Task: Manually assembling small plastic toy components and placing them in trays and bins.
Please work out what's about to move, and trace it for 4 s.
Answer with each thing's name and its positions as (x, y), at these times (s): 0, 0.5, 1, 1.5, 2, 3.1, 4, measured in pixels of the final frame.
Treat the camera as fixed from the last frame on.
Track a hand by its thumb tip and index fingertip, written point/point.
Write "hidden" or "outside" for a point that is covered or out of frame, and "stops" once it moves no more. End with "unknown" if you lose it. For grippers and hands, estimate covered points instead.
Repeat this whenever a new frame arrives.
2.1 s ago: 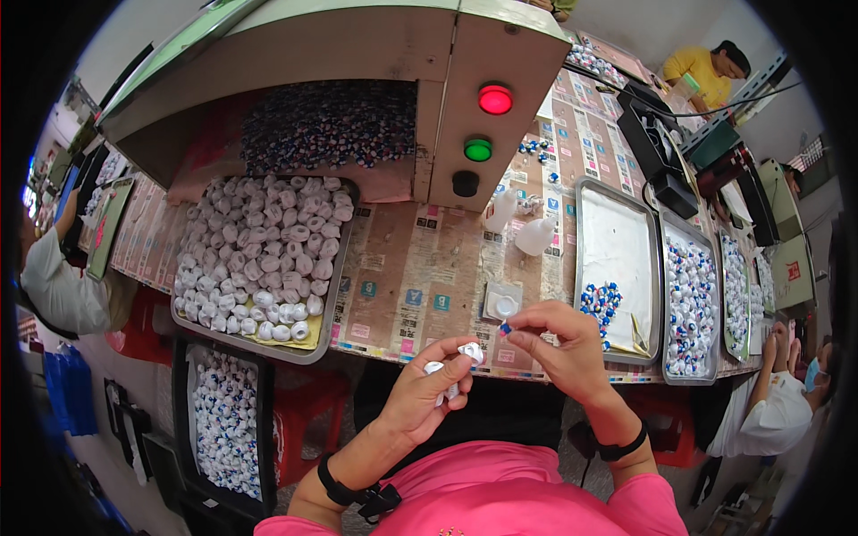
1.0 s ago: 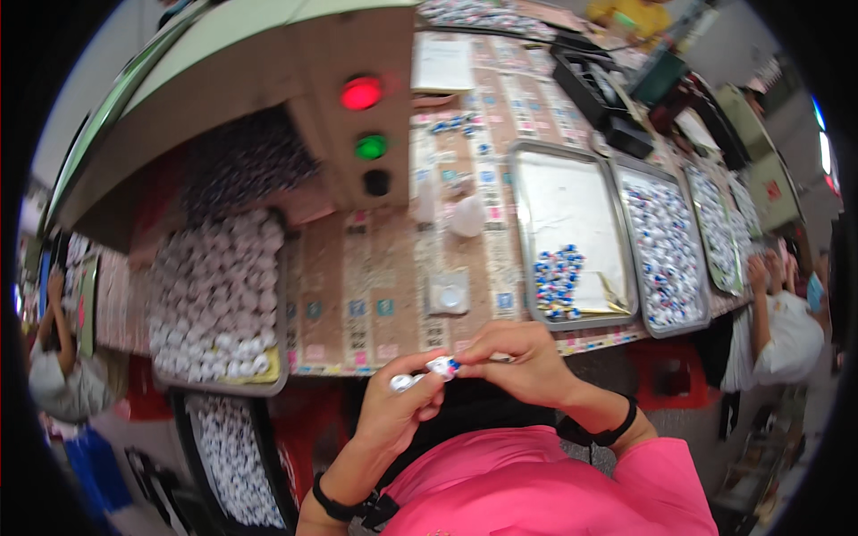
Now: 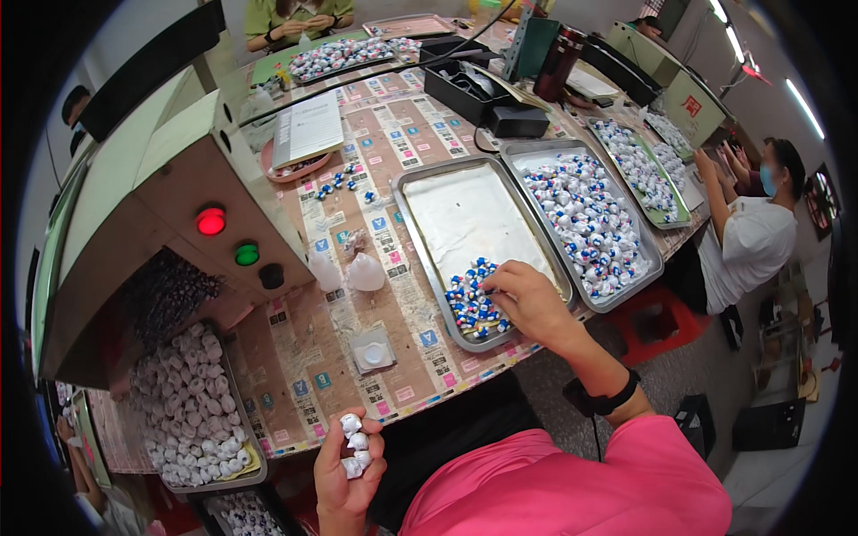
handful of white plastic toy bodies: (355, 446) (362, 435) (361, 441) (358, 439) (362, 424) (364, 438) (345, 442)
small blue toy head: hidden (461, 313) (386, 356) (376, 355) (379, 407) (427, 352) hidden
left hand: (327, 422)/(357, 409) (339, 418)/(353, 398) (345, 423)/(355, 399) (349, 427)/(354, 406) (369, 423)/(366, 403) (365, 422)/(368, 397) (339, 434)/(346, 414)
right hand: (497, 298)/(491, 288) (469, 316)/(456, 304) (398, 359)/(386, 350) (388, 355)/(378, 349) (390, 410)/(381, 396) (451, 351)/(446, 341) (528, 304)/(524, 293)

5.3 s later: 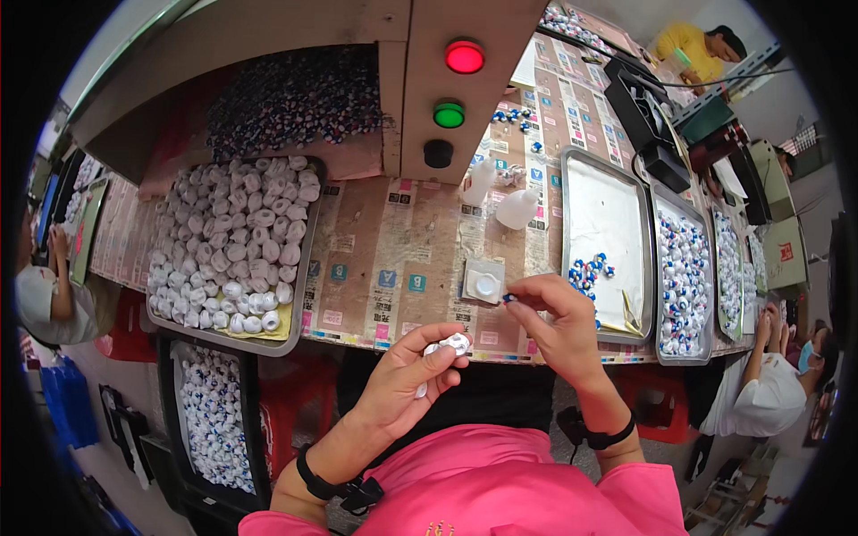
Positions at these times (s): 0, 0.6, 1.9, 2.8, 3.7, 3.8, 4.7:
small blue toy head: (508, 299) (488, 283) (484, 353) (687, 307) hidden hidden hidden
small blue toy head: hidden hidden hidden hidden (604, 270) (591, 283) (521, 304)
left hand: (446, 349)/(458, 326) (444, 347)/(455, 327) (467, 359)/(470, 333) (432, 347)/(444, 335) (436, 352)/(445, 335) (442, 348)/(451, 329) (438, 345)/(452, 321)
right hand: (516, 305)/(514, 290) (504, 292)/(497, 280) (494, 360)/(494, 347) (686, 313)/(691, 306) (603, 282)/(604, 264) (591, 294)/(590, 276) (526, 313)/(519, 293)

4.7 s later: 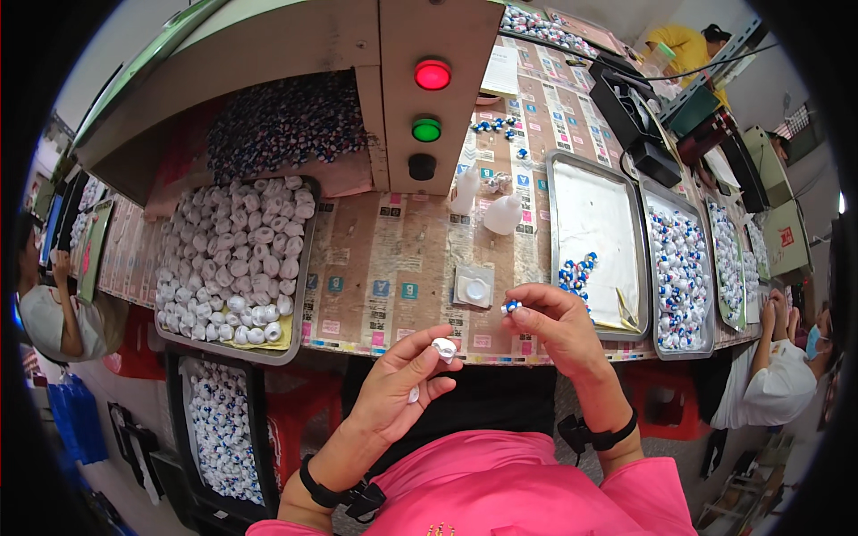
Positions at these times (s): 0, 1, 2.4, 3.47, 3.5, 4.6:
handful of white plastic toy bodies: (437, 358) (443, 349) (403, 388) (439, 363) (438, 363) (437, 345)
small blue toy head: (511, 307) (481, 302) (633, 281) hidden hidden hidden
small blue toy head: hidden hidden hidden (583, 288) (584, 289) (475, 287)
left hand: (430, 349)/(444, 326) (436, 349)/(446, 326) (406, 334)/(432, 344) (424, 357)/(439, 345) (424, 355)/(439, 342) (429, 352)/(437, 326)
right hand: (516, 315)/(508, 297) (490, 311)/(488, 296) (634, 291)/(638, 285) (588, 296)/(585, 286) (590, 295)/(587, 284) (490, 293)/(484, 282)

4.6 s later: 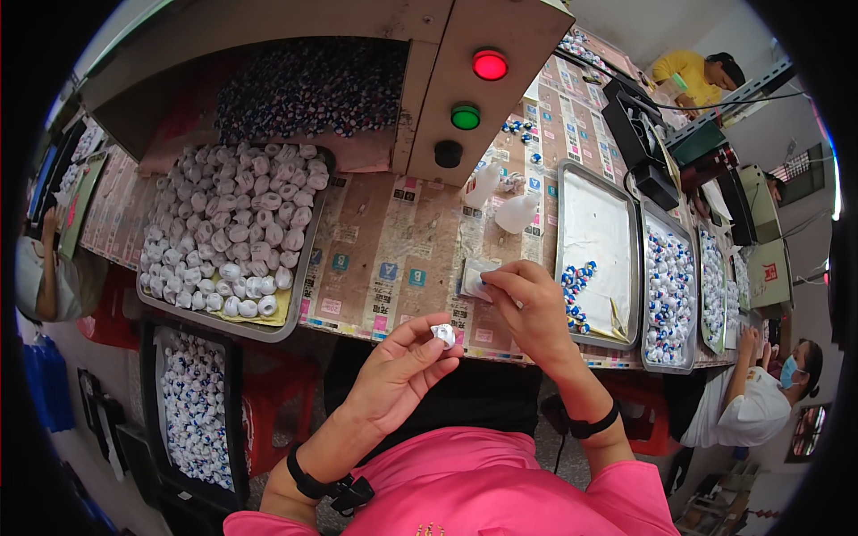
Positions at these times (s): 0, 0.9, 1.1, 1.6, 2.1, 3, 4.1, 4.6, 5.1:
handful of white plastic toy bodies: (442, 335) (456, 338) (461, 344) (487, 338) hidden hidden hidden hidden hidden
handful of white plastic toy bodies: hidden hidden hidden hidden hidden hidden (204, 230) (404, 350) (446, 380)
small blue toy head: (483, 281) (470, 337) (475, 343) (502, 337) hidden hidden hidden hidden hidden
left hand: (435, 341)/(443, 317) (451, 349)/(456, 322) (455, 355)/(458, 326) (474, 355)/(477, 320) (270, 274)/(251, 228) (266, 231)/(241, 216) (183, 215)/(193, 189) (398, 311)/(426, 301) (453, 352)/(468, 334)
right hand: (496, 289)/(492, 278) (481, 344)/(477, 327) (481, 350)/(478, 332) (522, 337)/(519, 325) (688, 314)/(691, 309) (644, 305)/(644, 298) (617, 308)/(619, 302) (594, 320)/(596, 308) (570, 303)/(571, 291)

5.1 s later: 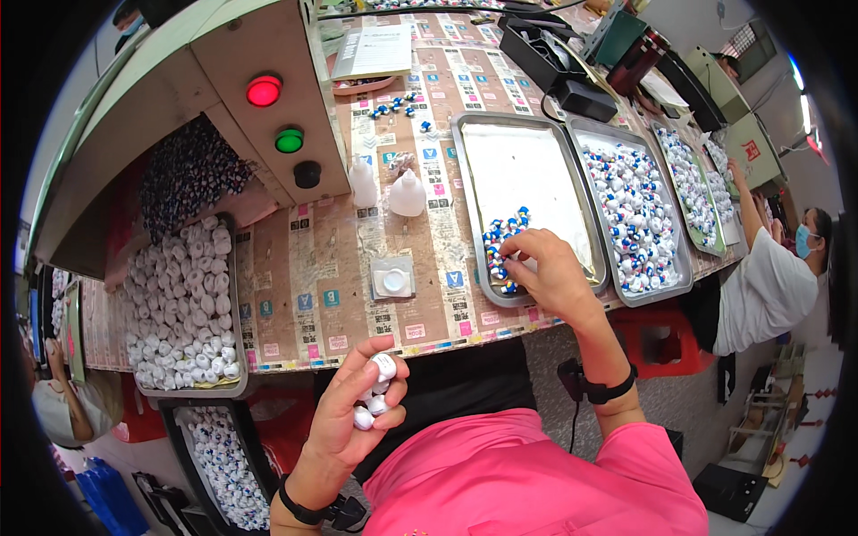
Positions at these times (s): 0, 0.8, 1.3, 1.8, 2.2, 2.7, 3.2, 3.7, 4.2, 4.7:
handful of white plastic toy bodies: (375, 391) (366, 371) (352, 381) (354, 371) (358, 358) (367, 364) (375, 369) (334, 379) (341, 371) (347, 374)
small blue toy head: hidden (432, 296) (395, 280) (400, 280) (394, 337) (397, 346) (408, 354) (656, 219) hidden hidden
left hand: (371, 364)/(387, 339) (360, 343)/(379, 317) (338, 351)/(359, 332) (355, 350)/(373, 330) (370, 349)/(380, 327) (384, 359)/(392, 336) (399, 365)/(404, 347) (333, 354)/(341, 338) (346, 355)/(351, 335) (344, 353)/(355, 333)
right hand: (512, 263)/(507, 250) (444, 305)/(437, 290) (410, 285)/(401, 275) (417, 283)/(405, 274) (405, 341)/(397, 325) (408, 352)/(399, 339) (417, 359)/(411, 347) (652, 224)/(656, 216) (544, 245)/(539, 231) (515, 247)/(511, 232)

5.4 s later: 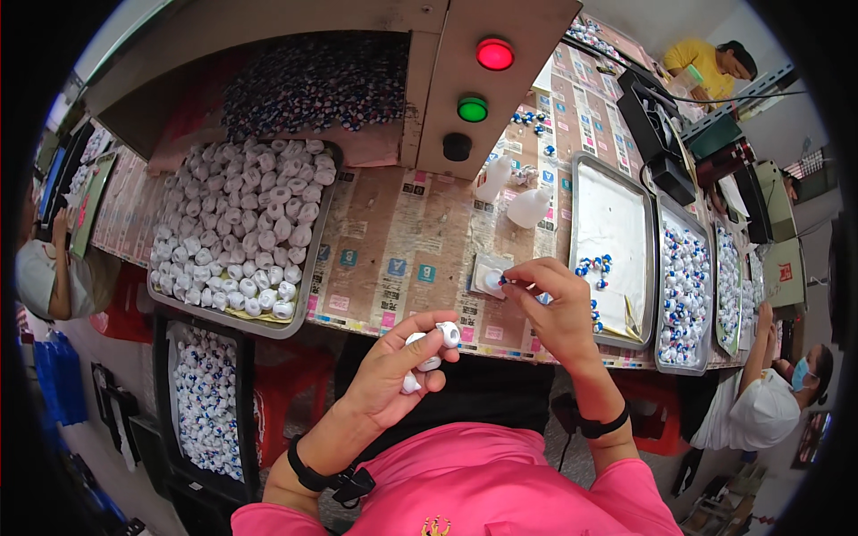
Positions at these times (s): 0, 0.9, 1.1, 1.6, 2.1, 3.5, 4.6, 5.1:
handful of white plastic toy bodies: (428, 355) (437, 347) (436, 347) (440, 347) (409, 346) (426, 352) (417, 363) (433, 368)
small blue toy head: (503, 280) (488, 333) (485, 335) (494, 344) (698, 319) hidden hidden hidden
left hand: (436, 337)/(450, 315) (459, 338)/(467, 318) (462, 338)/(468, 321) (474, 348)/(476, 328) (410, 324)/(428, 304) (429, 324)/(442, 316) (417, 333)/(433, 321) (435, 342)/(448, 326)
right hand: (512, 288)/(510, 273) (501, 340)/(500, 324) (498, 342)/(495, 326) (504, 349)/(506, 337) (695, 322)/(700, 317) (599, 286)/(594, 273) (614, 276)/(612, 267) (607, 277)/(603, 266)

